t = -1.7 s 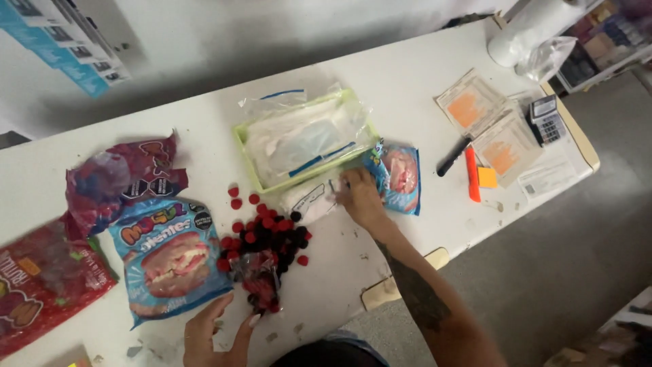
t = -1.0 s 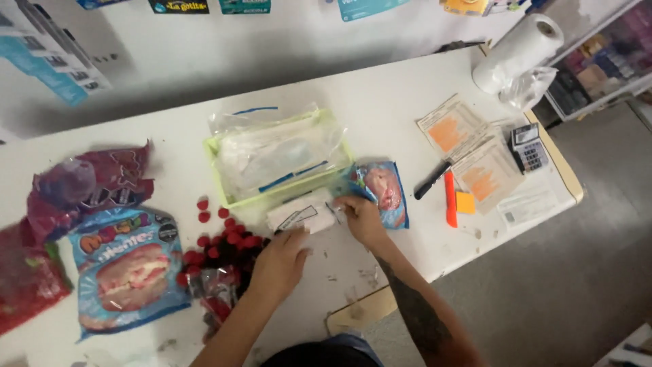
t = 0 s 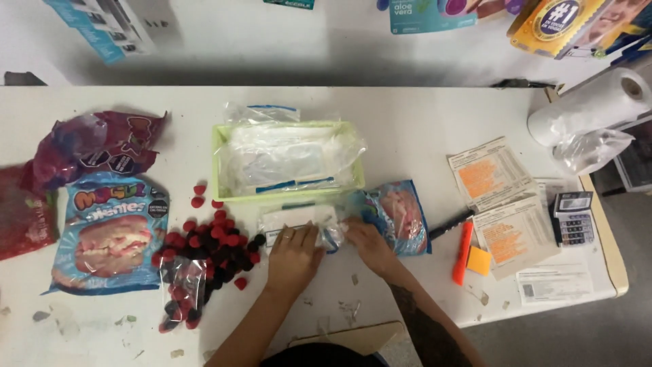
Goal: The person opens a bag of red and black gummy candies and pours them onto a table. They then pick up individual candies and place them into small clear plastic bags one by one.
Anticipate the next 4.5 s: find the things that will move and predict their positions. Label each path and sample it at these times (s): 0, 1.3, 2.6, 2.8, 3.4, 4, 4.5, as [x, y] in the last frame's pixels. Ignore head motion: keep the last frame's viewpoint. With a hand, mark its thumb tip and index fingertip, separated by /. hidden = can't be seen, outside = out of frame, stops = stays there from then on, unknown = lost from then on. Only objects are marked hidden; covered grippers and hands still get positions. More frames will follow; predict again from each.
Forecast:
small clear plastic bag: hidden [317, 229] [233, 343] [213, 325] [239, 332] [208, 335] [194, 354]
left hand: [321, 245]/[316, 227] [299, 235]/[295, 216] [208, 352]/[211, 343] [195, 353]/[188, 334] outside/[211, 311] [204, 335]/[198, 313] [211, 342]/[211, 320]
right hand: [345, 227]/[347, 239] [323, 231]/[319, 230] [267, 322]/[262, 325] [254, 327]/[251, 330] [243, 322]/[242, 327] [227, 328]/[216, 334] [183, 350]/[190, 349]

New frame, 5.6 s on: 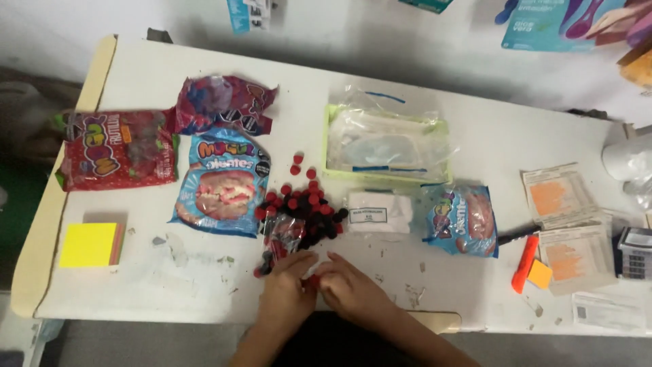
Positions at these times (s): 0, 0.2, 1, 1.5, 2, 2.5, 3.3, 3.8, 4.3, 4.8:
small clear plastic bag: [311, 285] [314, 280] [310, 270] [316, 271] [317, 276] [306, 268] [299, 270] [302, 270] [310, 271] [308, 270]
left hand: [306, 281]/[316, 257] [308, 284]/[319, 258] [305, 278]/[318, 248] [309, 277]/[325, 246] [316, 281]/[328, 254] [302, 277]/[314, 245] [299, 280]/[306, 249] [298, 279]/[309, 246] [312, 277]/[319, 247] [305, 278]/[315, 246]
right hand: [322, 286]/[326, 289] [329, 275]/[320, 279] [323, 268]/[318, 261] [327, 273]/[329, 261] [330, 272]/[322, 273] [334, 242]/[338, 233] [323, 244]/[322, 234] [336, 253]/[331, 245] [322, 268]/[318, 261] [328, 260]/[320, 265]

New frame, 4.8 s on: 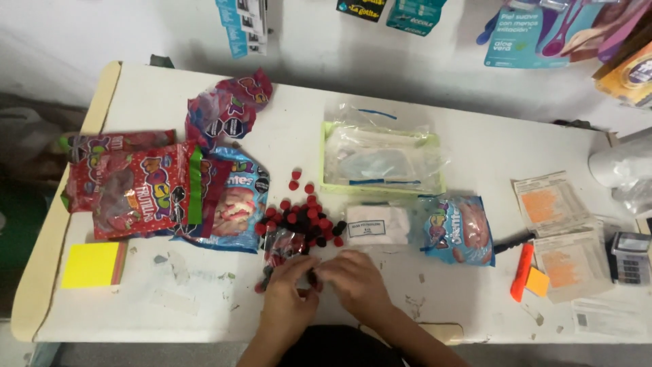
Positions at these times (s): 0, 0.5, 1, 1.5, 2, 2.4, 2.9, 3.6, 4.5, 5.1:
small clear bag filled with gummies: [282, 250] [282, 250] [282, 250] [282, 250] [282, 250] [282, 250] [282, 250] [282, 250] [232, 239] [220, 242]
small clear plastic bag: [309, 282] [306, 282] [299, 298] [305, 288] [307, 286] [305, 289] [308, 285] [302, 287] [281, 277] [241, 253]
left hand: [306, 291]/[315, 259] [301, 291]/[309, 259] [298, 307]/[308, 273] [294, 302]/[303, 268] [301, 297]/[310, 265] [304, 297]/[314, 264] [298, 297]/[307, 264] [303, 296]/[309, 264] [242, 260]/[242, 262] [268, 258]/[196, 239]
right hand: [328, 272]/[320, 277] [323, 250]/[324, 245] [308, 290]/[300, 289] [319, 272]/[322, 262] [341, 247]/[339, 238] [312, 283]/[309, 283] [316, 275]/[316, 270] [309, 287]/[309, 287] [280, 294]/[279, 294] [252, 243]/[233, 232]

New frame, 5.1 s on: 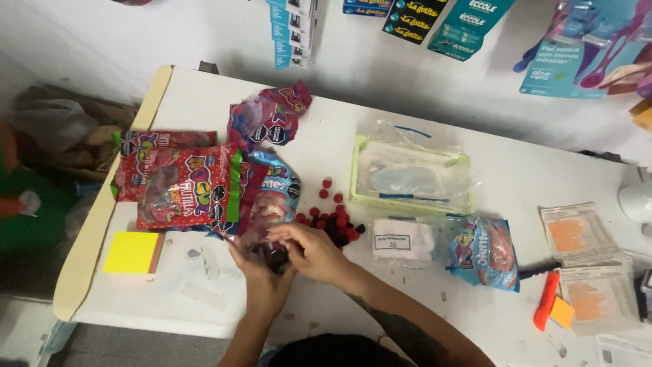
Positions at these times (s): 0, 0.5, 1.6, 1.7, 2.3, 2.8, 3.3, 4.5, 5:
small clear bag filled with gummies: [255, 243] [246, 232] [238, 221] stops
small clear plastic bag: [273, 255] [250, 260] stops
small clear plastic bag: hidden hidden hidden hidden hidden hidden [448, 256] [289, 285] [313, 280]
labelled white pack of small plastic bags: [402, 241] [402, 241] [402, 241] [402, 241] [412, 247] [413, 254] [417, 252] [407, 250] [407, 250]
left hand: [297, 262]/[232, 238] [274, 260]/[216, 245] [359, 274]/[345, 247] [388, 273]/[391, 260] [417, 261]/[407, 225] [428, 280]/[409, 220] [427, 281]/[411, 221] [260, 280]/[262, 274] [287, 287]/[286, 277]
right hand: [287, 246]/[271, 233] [360, 241]/[356, 228] unknown

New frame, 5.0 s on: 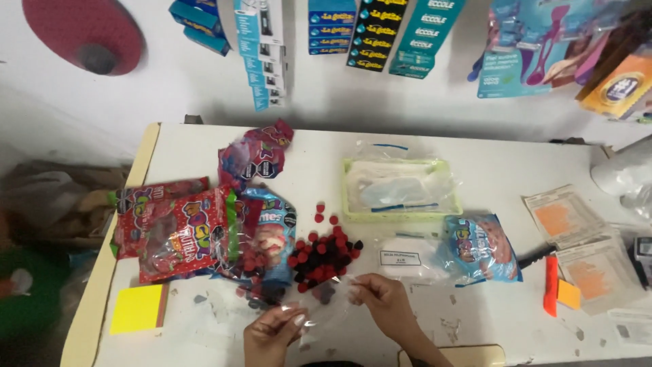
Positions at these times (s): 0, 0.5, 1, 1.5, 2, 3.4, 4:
small clear plastic bag: [326, 306] [336, 320] [330, 318] [324, 321] [307, 318] [317, 320] [310, 317]
left hand: [302, 318]/[299, 308] [332, 336]/[303, 288] [327, 317]/[324, 301] [306, 324]/[311, 314] [295, 332]/[303, 309] [316, 334]/[317, 304] [309, 329]/[312, 299]
right hand: [353, 288]/[350, 292] [348, 303]/[342, 303] [342, 314]/[338, 314] [342, 314]/[341, 321] [327, 309]/[320, 281] [341, 289]/[331, 279] [332, 285]/[320, 275]

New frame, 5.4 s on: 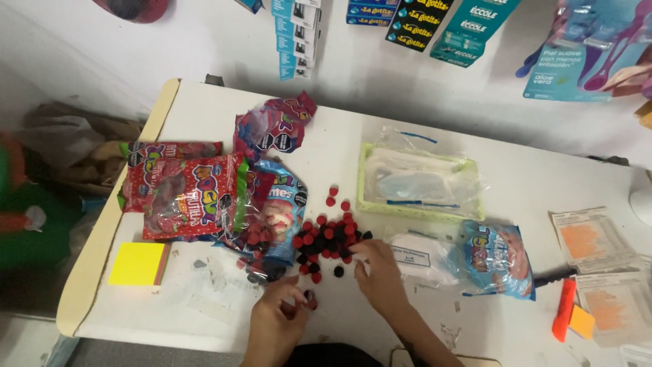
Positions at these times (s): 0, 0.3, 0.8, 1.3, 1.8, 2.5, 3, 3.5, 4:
small clear plastic bag: [260, 268] [260, 268] [260, 268] [260, 268] [260, 268] [260, 268] [253, 269] [274, 258] [299, 185]
small clear plastic bag: [306, 300] [308, 298] [316, 298] [312, 306] [306, 311] [298, 312] [307, 282] [320, 236] [308, 168]
left hand: [301, 307]/[305, 303] [305, 308]/[310, 279] [313, 306]/[319, 275] [315, 309]/[323, 279] [307, 319]/[316, 288] [301, 318]/[310, 290] [248, 270]/[222, 250] [285, 239]/[286, 239] [303, 168]/[303, 162]
right hand: [356, 265]/[347, 255] [343, 264]/[344, 248] [329, 294]/[334, 284] [325, 305]/[316, 300] [331, 304]/[317, 301] [320, 311]/[305, 304] [324, 286]/[319, 287] [339, 228]/[338, 234] [318, 173]/[310, 169]

